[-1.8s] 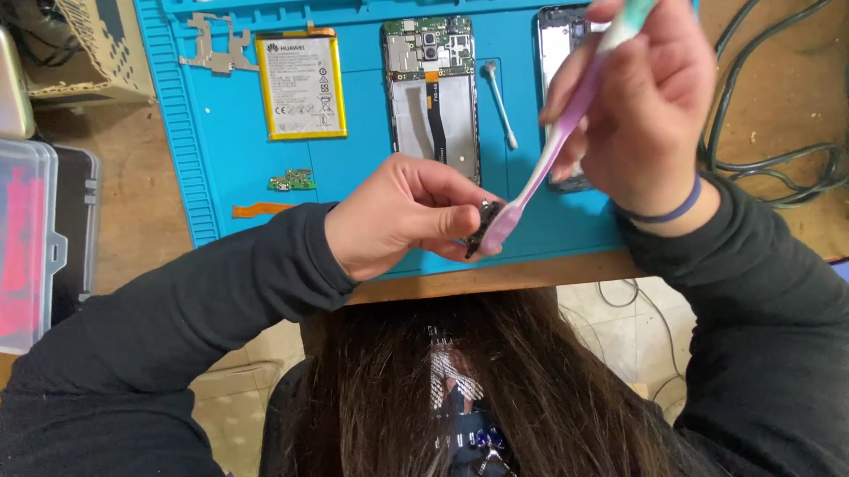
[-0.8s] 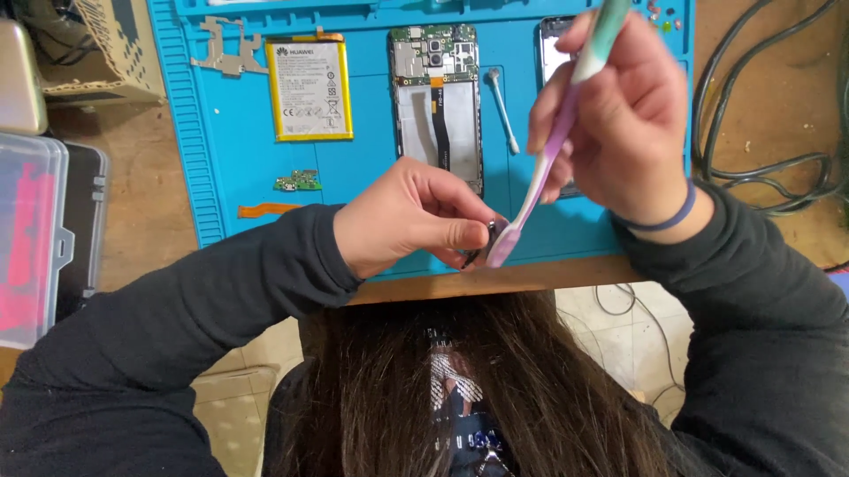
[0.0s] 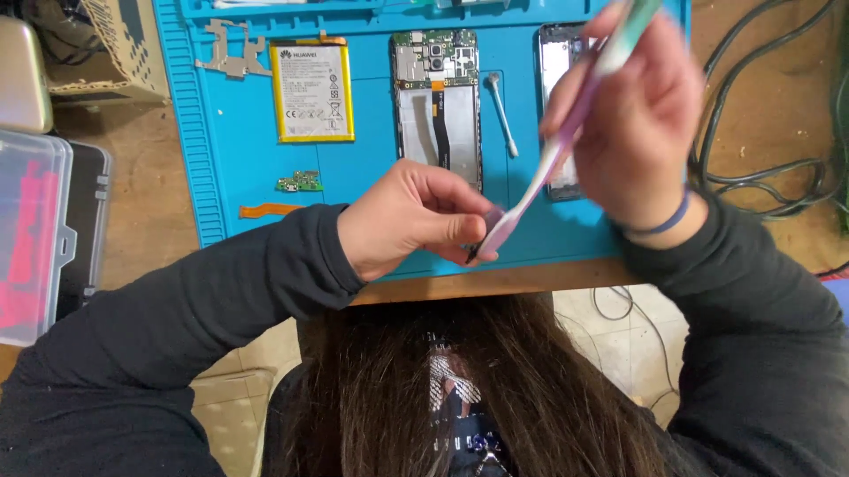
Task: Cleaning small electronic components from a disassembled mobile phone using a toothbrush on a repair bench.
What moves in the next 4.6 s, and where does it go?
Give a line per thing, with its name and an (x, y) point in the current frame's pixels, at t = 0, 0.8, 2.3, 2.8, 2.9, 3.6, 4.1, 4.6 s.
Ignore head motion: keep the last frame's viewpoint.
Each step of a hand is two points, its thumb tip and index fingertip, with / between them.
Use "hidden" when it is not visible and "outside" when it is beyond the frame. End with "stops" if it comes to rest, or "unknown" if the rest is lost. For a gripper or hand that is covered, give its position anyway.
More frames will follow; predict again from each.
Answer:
purple, white and green toothbrush: (576, 117) (581, 102) (553, 130) (571, 117) (549, 125) (576, 104) (553, 115) (549, 121)
right hand: (621, 69)/(590, 45) (632, 41)/(586, 22) (565, 105)/(543, 79) (619, 59)/(582, 36) (568, 96)/(537, 70) (633, 43)/(585, 20) (578, 76)/(540, 50) (572, 83)/(537, 58)

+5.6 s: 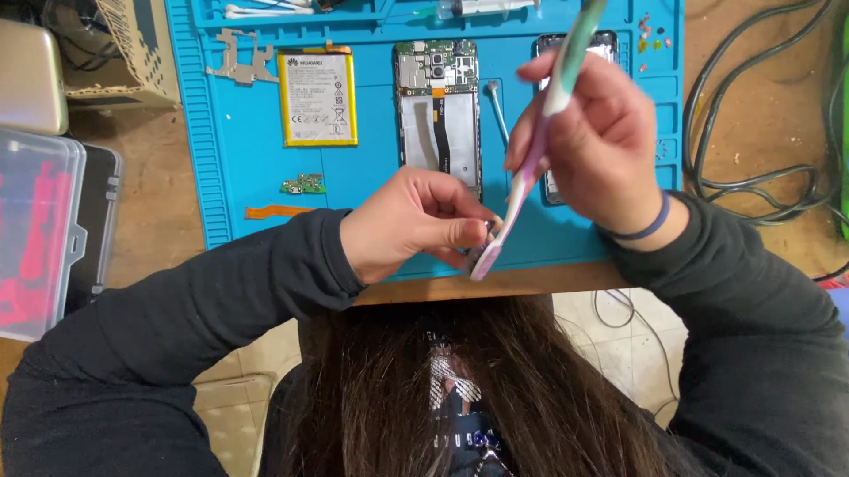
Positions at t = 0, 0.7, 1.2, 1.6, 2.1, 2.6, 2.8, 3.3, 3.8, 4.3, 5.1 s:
purple, white and green toothbrush: (541, 135) (560, 125) (561, 115) (542, 132) (555, 121) (526, 153) (546, 141) (540, 140) (539, 140) (569, 111) (557, 122)
right hand: (556, 105)/(526, 76) (591, 85)/(554, 52) (588, 73)/(549, 50) (558, 107)/(526, 79) (572, 88)/(542, 62) (535, 155)/(506, 111) (558, 133)/(532, 87) (550, 129)/(527, 87) (554, 119)/(524, 79) (600, 73)/(567, 36) (581, 84)/(552, 54)

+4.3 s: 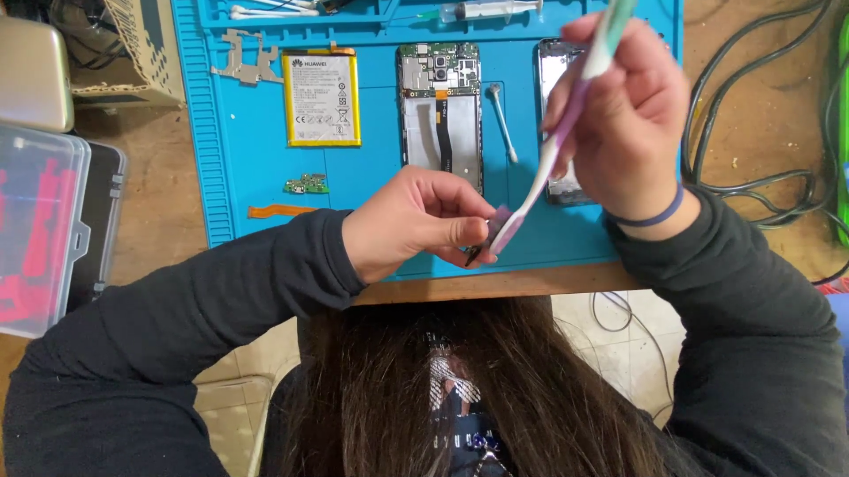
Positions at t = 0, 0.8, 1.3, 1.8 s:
purple, white and green toothbrush: (572, 111) (560, 122) (549, 139) (557, 133)
right hand: (603, 74)/(570, 38) (584, 85)/(555, 55) (564, 106)/(535, 78) (579, 98)/(551, 66)

